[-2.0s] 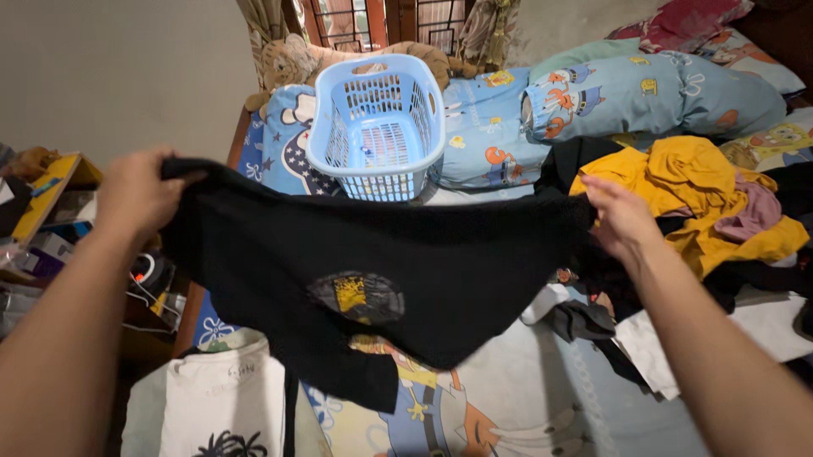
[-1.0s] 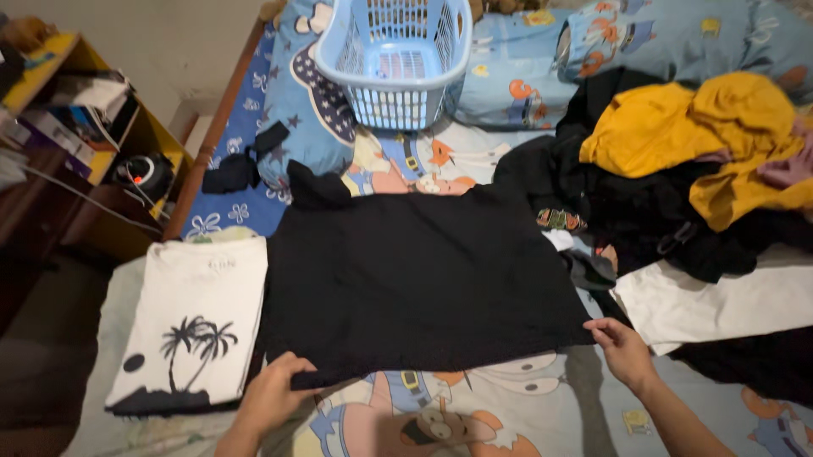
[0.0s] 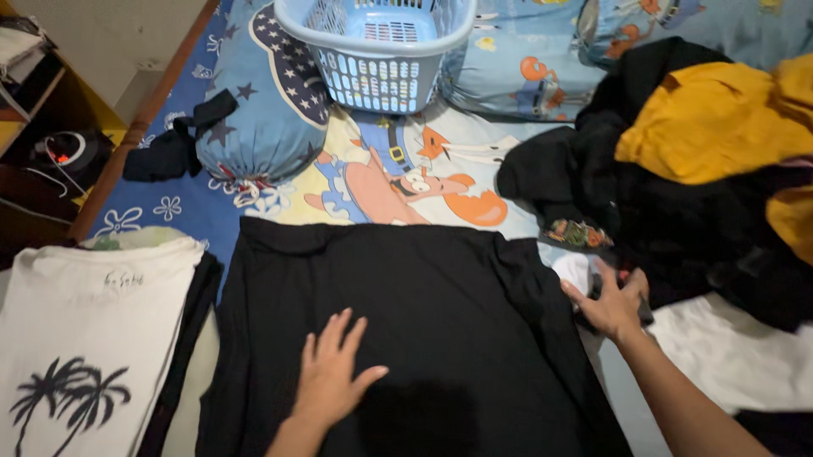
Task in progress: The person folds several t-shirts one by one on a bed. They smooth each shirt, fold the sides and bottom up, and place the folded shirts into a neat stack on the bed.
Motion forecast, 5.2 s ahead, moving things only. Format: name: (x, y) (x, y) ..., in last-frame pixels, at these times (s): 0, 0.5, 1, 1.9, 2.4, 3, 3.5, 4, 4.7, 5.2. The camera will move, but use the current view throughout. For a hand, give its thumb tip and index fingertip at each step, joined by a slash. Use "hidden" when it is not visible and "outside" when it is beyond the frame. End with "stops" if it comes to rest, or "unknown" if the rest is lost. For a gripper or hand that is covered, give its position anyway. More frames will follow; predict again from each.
black t-shirt with round gray and yellow print: (406, 349) (406, 349) (398, 314) (417, 305) (418, 338) (426, 338) (422, 339) (429, 311) (437, 331) (437, 364)
white and gray socks: (591, 279) (538, 167) (431, 127) stops
left hand: (386, 370)/(363, 315) (388, 304)/(369, 264) (271, 240)/(268, 205) (345, 319)/(331, 285) (252, 427)/(228, 408) outside outside (204, 309)/(215, 308) (238, 397)/(216, 397) (248, 423)/(230, 410)
right hand: (569, 288)/(592, 266) (547, 142)/(567, 134) (523, 235)/(515, 207) (504, 304)/(518, 271) (595, 396)/(635, 414) (623, 429)/(645, 430) outside (617, 310)/(614, 315) (647, 355)/(666, 369) (641, 387)/(660, 385)

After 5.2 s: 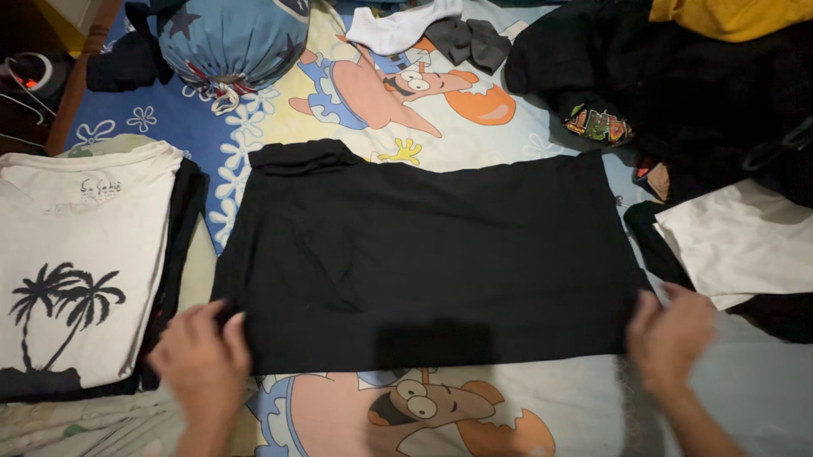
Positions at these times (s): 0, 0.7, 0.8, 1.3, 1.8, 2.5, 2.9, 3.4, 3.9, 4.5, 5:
black t-shirt with round gray and yellow print: (432, 267) (431, 273) (431, 273) (445, 270) (418, 268) (418, 268) (427, 253) (430, 229) (436, 232) (444, 284) (442, 292)
left hand: (241, 317)/(221, 304) (253, 341)/(222, 310) (242, 338)/(209, 309) (266, 304)/(306, 292) (222, 281)/(296, 293) (274, 248)/(246, 239) (275, 157)/(246, 169) (269, 113)/(252, 116) (246, 99)/(236, 94) (241, 324)/(241, 316) (248, 342)/(251, 329)
right hand: (646, 290)/(667, 287) (620, 296)/(658, 274) (564, 294)/(584, 270) (338, 258)/(356, 258) (338, 352)/(334, 352) (431, 311)/(420, 284) (605, 168)/(626, 179) (613, 151)/(633, 156) (636, 160)/(642, 154) (657, 300)/(657, 290) (471, 309)/(473, 291)

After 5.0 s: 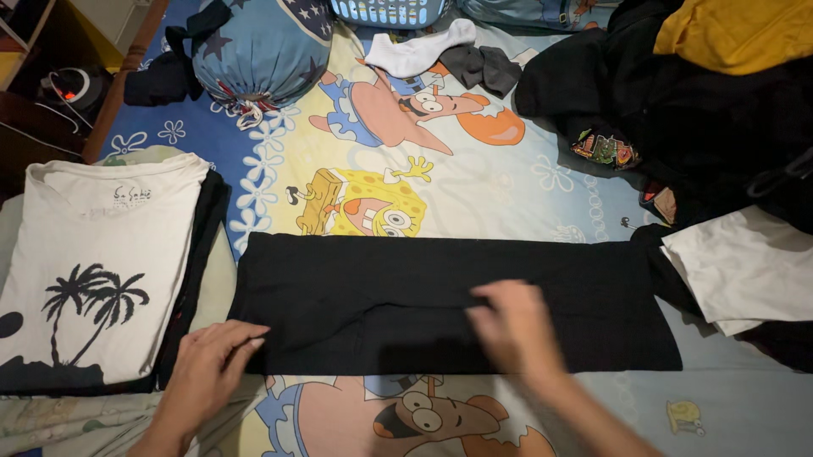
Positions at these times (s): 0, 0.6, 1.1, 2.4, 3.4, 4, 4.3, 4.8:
black t-shirt with round gray and yellow print: (451, 305) (451, 305) (451, 305) (458, 303) (567, 272) (604, 293) (608, 285) (608, 285)
left hand: (259, 341)/(262, 328) (247, 266)/(251, 253) (277, 274)/(249, 255) (288, 275)/(247, 280) (565, 268)/(541, 215) (670, 313)/(636, 260) (690, 299)/(661, 257) (554, 267)/(540, 231)
right hand: (481, 316)/(484, 297) (325, 280)/(339, 279) (343, 286)/(355, 264) (491, 257)/(506, 239) (575, 261)/(549, 237) (727, 274)/(654, 259) (681, 273)/(661, 268) (572, 278)/(571, 248)

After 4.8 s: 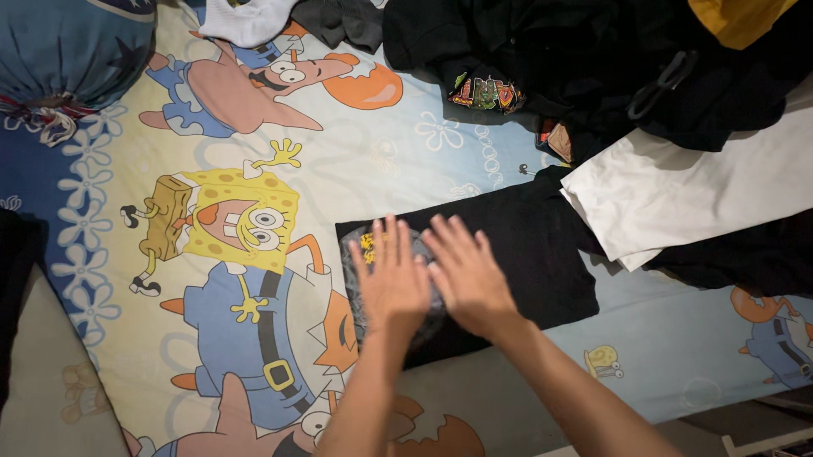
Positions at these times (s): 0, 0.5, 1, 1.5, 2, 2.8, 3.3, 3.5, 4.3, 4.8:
black t-shirt with round gray and yellow print: (467, 269) (459, 280) (461, 281) (172, 296) outside outside stops
yellow t-shirt: (739, 19) (739, 19) (739, 19) (739, 19) (739, 19) (739, 19) (739, 19) (739, 19) (739, 19) outside
left hand: (422, 257)/(403, 218) (361, 273)/(327, 255) (353, 272)/(348, 279) (40, 359)/(64, 362) outside outside outside outside (369, 116)/(353, 101) outside
right hand: (440, 267)/(437, 232) (525, 258)/(558, 233) (520, 254)/(536, 246) (253, 211)/(289, 185) outside outside outside (163, 155)/(165, 121) outside unknown

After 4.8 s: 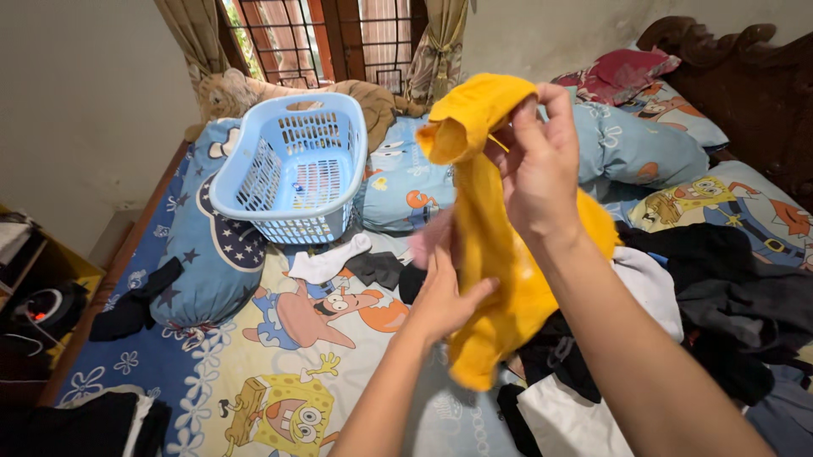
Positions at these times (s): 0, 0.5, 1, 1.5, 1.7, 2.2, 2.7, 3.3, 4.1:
yellow t-shirt: (508, 241) (421, 238) (320, 294) (349, 300) (457, 233) outside (362, 432) (354, 430) (366, 427)
pink garment: (432, 239) (349, 324) (240, 436) (232, 413) (286, 366) (286, 366) (286, 366) (350, 314) (633, 237)
left hand: (488, 284)/(440, 240) (284, 258)/(283, 252) (146, 291)/(138, 272) (163, 184)/(168, 175) (204, 142)/(216, 136) (234, 386)/(241, 395) (253, 411)/(244, 406) (257, 376)/(263, 371) (235, 357)/(259, 365)
right hand: (530, 99)/(526, 96) (546, 1)/outside outside (796, 11)/outside unknown

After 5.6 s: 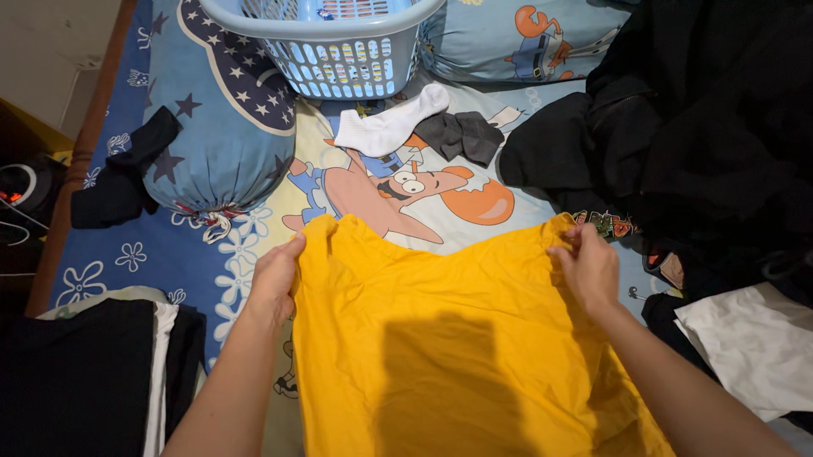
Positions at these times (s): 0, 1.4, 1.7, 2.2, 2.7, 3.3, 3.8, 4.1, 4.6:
yellow t-shirt: (464, 355) hidden hidden outside (453, 365) (451, 357) (459, 374) (473, 380) (473, 381)

